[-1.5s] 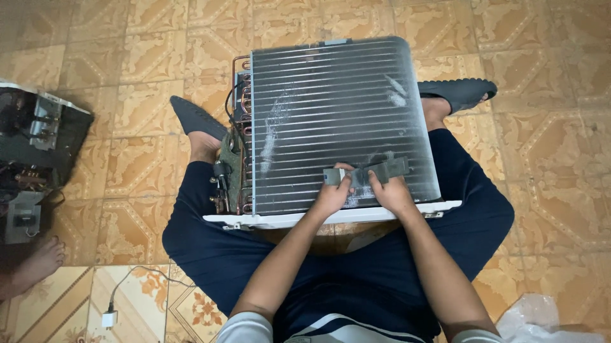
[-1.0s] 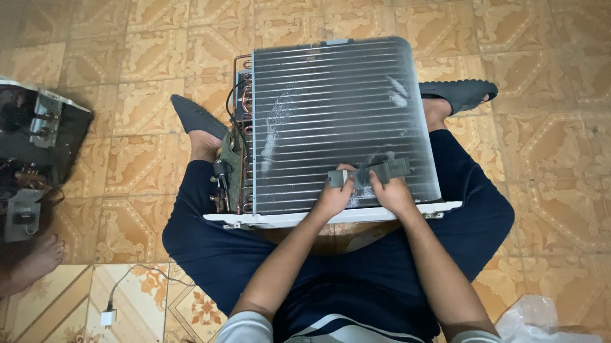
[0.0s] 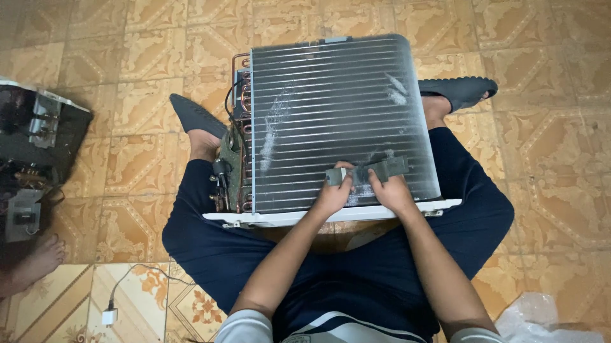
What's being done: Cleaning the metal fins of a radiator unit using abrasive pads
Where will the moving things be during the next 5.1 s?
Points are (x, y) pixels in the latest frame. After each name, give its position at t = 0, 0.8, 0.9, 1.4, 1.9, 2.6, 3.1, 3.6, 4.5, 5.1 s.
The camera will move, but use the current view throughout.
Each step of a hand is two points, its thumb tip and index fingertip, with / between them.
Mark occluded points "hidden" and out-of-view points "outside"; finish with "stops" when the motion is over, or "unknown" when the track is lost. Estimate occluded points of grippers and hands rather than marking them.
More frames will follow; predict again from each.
right hand: (373, 174)/(373, 173) (371, 172)/(370, 173) (376, 169)/(375, 170) (371, 173)/(372, 172) (371, 175)/(372, 177) (364, 170)/(375, 188) (371, 174)/(372, 177) (369, 174)/(371, 173) (369, 171)/(372, 182) (375, 170)/(375, 170)

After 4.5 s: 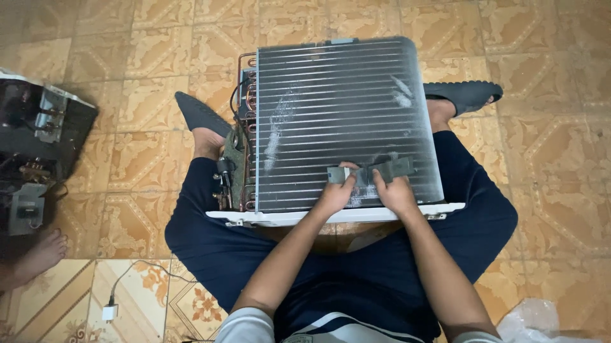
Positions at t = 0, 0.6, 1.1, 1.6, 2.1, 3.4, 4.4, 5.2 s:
right hand: (374, 173)/(377, 184) (380, 172)/(380, 172) stops

